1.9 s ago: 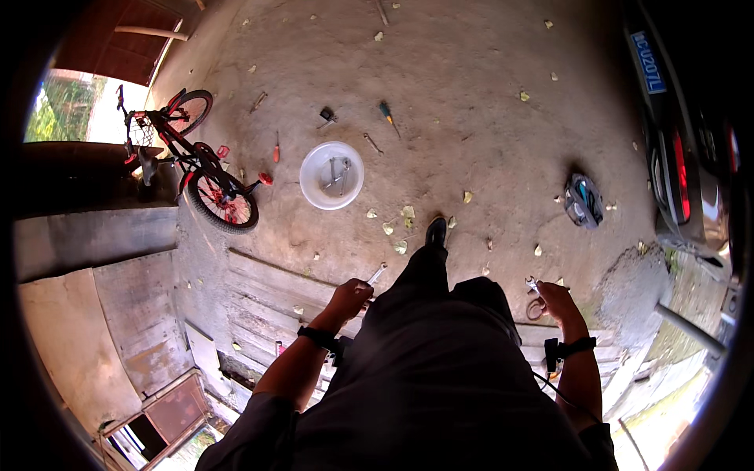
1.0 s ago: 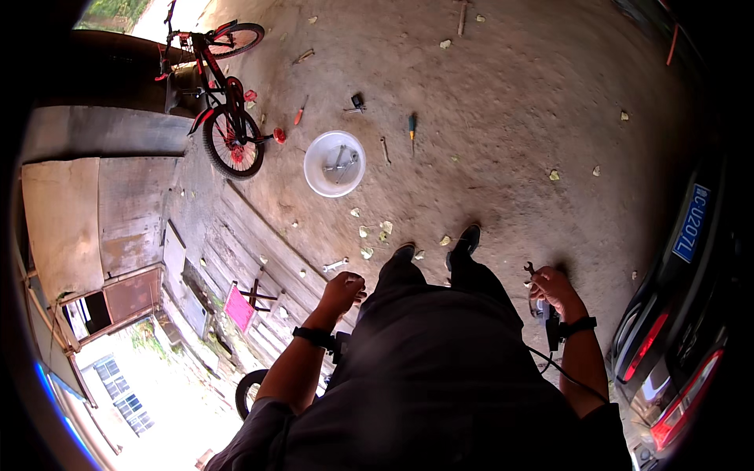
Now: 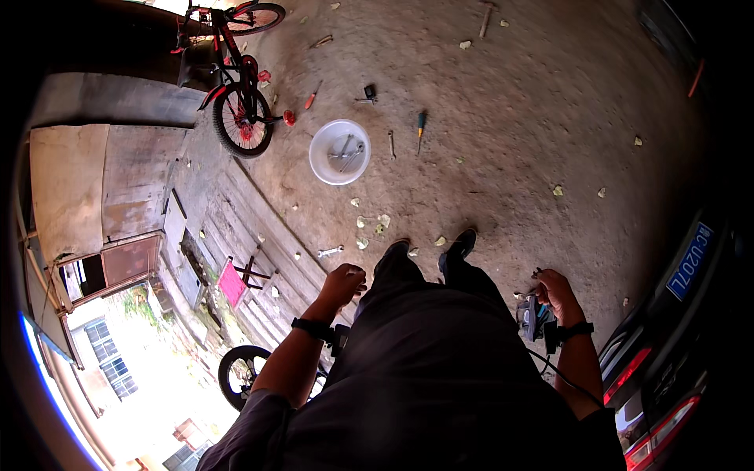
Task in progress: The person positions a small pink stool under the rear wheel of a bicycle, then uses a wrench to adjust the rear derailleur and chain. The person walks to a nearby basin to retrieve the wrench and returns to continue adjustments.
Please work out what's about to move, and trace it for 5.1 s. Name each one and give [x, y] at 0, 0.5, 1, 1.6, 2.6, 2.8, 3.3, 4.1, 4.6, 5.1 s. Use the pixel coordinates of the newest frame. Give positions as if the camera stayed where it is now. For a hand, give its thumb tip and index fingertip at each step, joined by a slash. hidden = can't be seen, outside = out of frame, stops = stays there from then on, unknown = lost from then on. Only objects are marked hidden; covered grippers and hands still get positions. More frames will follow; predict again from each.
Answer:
small silver wrench: [537, 276] [534, 284] [534, 286] hidden [353, 143] [355, 140] [357, 151] [344, 179] [333, 203] [353, 201]
silver combination wrench: [346, 145] [346, 145] [346, 145] [346, 145] [346, 145] [346, 145] [346, 145] [345, 160] [313, 215] [321, 202]
left hand: [363, 272]/[362, 274] [363, 271]/[362, 273] [364, 273]/[363, 275] [347, 271]/[349, 274] [316, 252]/[323, 255] [338, 276]/[345, 279] [371, 308]/[376, 312] [379, 303]/[383, 306] [326, 252]/[333, 250] [335, 204]/[340, 204]
right hand: [539, 274]/[537, 282] [535, 272]/[533, 283] [535, 272]/[531, 275] [502, 243]/[497, 240] [346, 140]/[343, 141] [350, 147]/[353, 147] [355, 156]/[359, 150] [353, 162]/[358, 156] [329, 209]/[337, 210] [349, 203]/[356, 204]

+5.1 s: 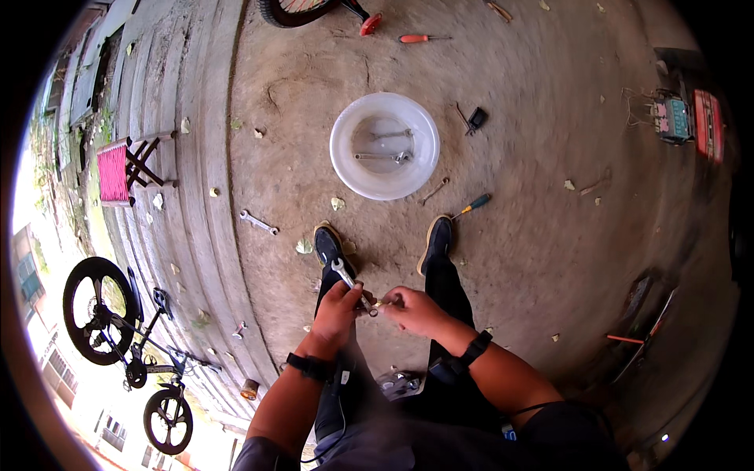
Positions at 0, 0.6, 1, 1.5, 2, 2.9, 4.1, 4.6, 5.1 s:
small silver wrench: [386, 303] [437, 267] [470, 281] [513, 365] [478, 404] [555, 399] [615, 377] [619, 371] [632, 365]
silver combination wrench: [353, 287] [428, 277] [474, 289] [519, 375] [484, 408] [559, 400] [617, 377] [621, 372] [633, 365]
left hand: [360, 286]/[365, 288] [424, 289]/[415, 284] [460, 304]/[453, 306] [416, 327]/[404, 314] [457, 304]/[441, 292] [641, 290]/[635, 285] [656, 308]/[653, 305] [655, 318]/[653, 316] [650, 334]/[648, 333]
right hand: [383, 309]/[385, 306] [432, 260]/[428, 260] [479, 263]/[472, 265] [533, 342]/[517, 347] [488, 397]/[477, 406] [558, 394]/[557, 397] [618, 372]/[614, 374] [622, 366]/[620, 366] [635, 358]/[632, 358]

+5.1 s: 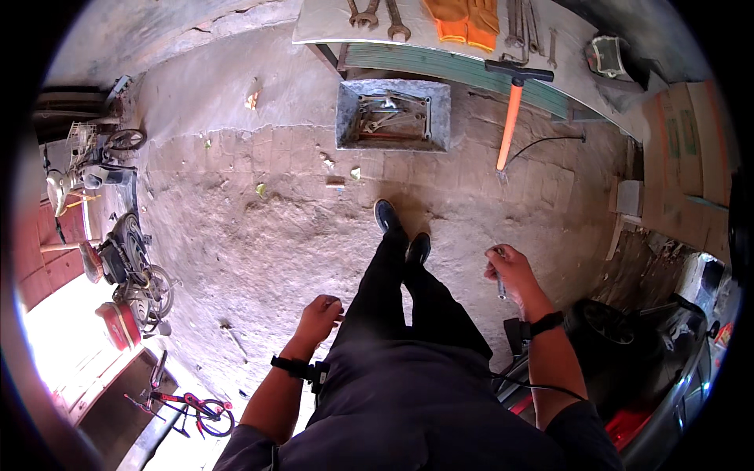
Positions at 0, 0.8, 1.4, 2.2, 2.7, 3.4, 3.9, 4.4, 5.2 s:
small silver wrench: [500, 279] [395, 226] [444, 205] [457, 202] [460, 206] [452, 208] [445, 205] stops
silver combination wrench: [500, 283] [393, 228] [442, 208] [451, 209] [453, 207] [446, 212] [439, 215] [441, 211] [441, 220]
left hand: [338, 303]/[339, 302] [401, 242]/[407, 254] [449, 220]/[454, 223] [453, 218]/[463, 222] [453, 216]/[465, 219] [453, 223]/[460, 222] [452, 226]/[459, 226] [448, 224]/[460, 228] [454, 232]/[461, 230]
right hand: [490, 253]/[487, 256] [392, 200]/[386, 211] [445, 201]/[437, 209] [457, 198]/[448, 207] [461, 203]/[452, 211] [453, 206]/[445, 212] [444, 202]/[436, 216] [444, 203]/[433, 214] [442, 213]/[439, 218]

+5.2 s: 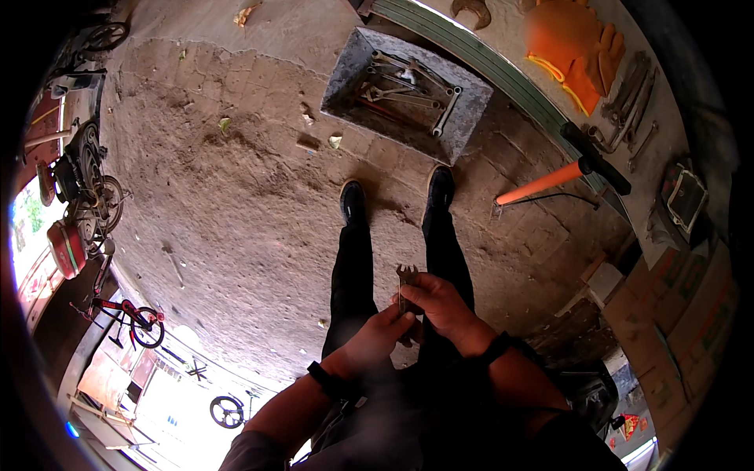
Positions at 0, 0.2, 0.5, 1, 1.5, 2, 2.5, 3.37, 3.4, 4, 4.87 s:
left hand: [410, 318]/[420, 312] [411, 316]/[420, 313] [408, 315]/[418, 316] [412, 317]/[422, 321] [410, 320]/[419, 316] [407, 319]/[415, 315] [405, 317]/[411, 317] [408, 315]/[405, 324] stops
right hand: [406, 290]/[400, 292] [403, 292]/[401, 294] [402, 287]/[407, 293] [407, 280]/[406, 265] [410, 276]/[407, 271] [409, 273]/[407, 274] [400, 280]/[406, 275] [403, 274]/[401, 273] stops

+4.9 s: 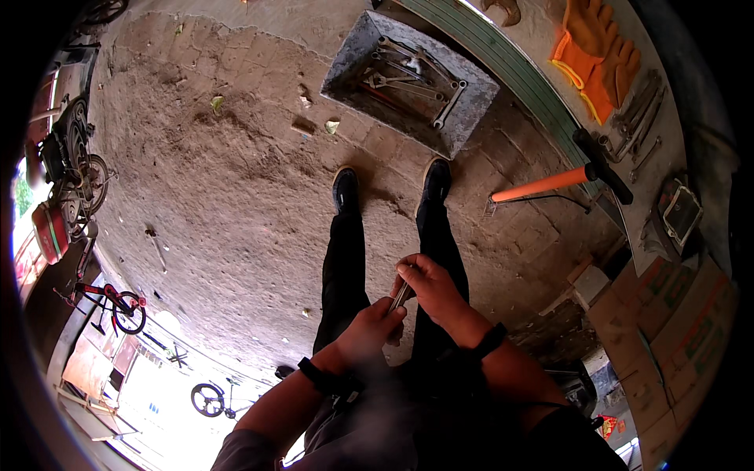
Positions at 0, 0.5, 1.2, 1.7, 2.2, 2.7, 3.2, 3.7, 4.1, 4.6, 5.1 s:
small silver wrench: [403, 291] [404, 292] [406, 290] [406, 289] [389, 287] [265, 247] [134, 185] [85, 238] [78, 277] [65, 264] [53, 226]
silver combination wrench: [401, 294] [401, 295] [402, 294] [403, 293] [391, 294] [265, 247] [134, 185] [85, 238] [78, 277] [65, 264] [53, 226]
left hand: [403, 310]/[399, 322] [404, 309]/[400, 321] [405, 308]/[403, 320] [405, 308]/[404, 321] [362, 319]/[372, 312] [248, 348]/[259, 340] [202, 350]/[212, 344] [177, 346]/[183, 341] [136, 343]/[140, 339] [105, 321]/[108, 318] [76, 282]/[79, 280]

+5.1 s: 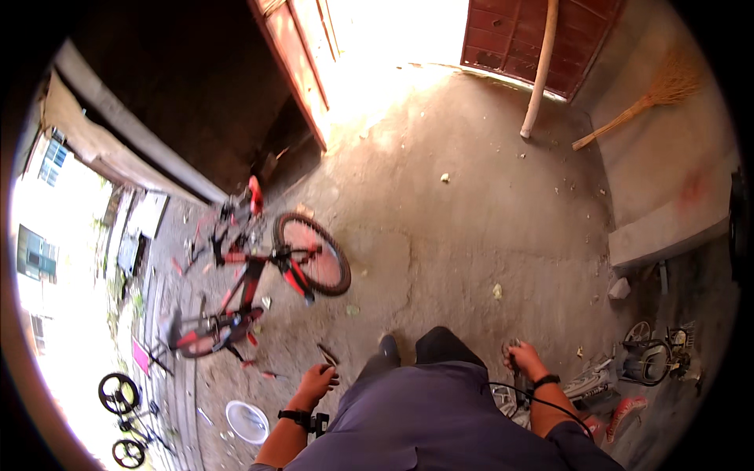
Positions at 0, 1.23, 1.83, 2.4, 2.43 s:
small silver wrench: [512, 357] [484, 82] [438, 7] hidden hidden
silver combination wrench: [512, 357] [484, 82] [438, 7] hidden hidden
left hand: [332, 368]/[334, 369] [370, 47]/[370, 53] [382, 20]/[381, 24] outside outside
right hand: [508, 347]/[508, 349] [481, 83]/[481, 85] [437, 8]/[439, 9] [474, 4]/[474, 6] [475, 1]/[474, 3]

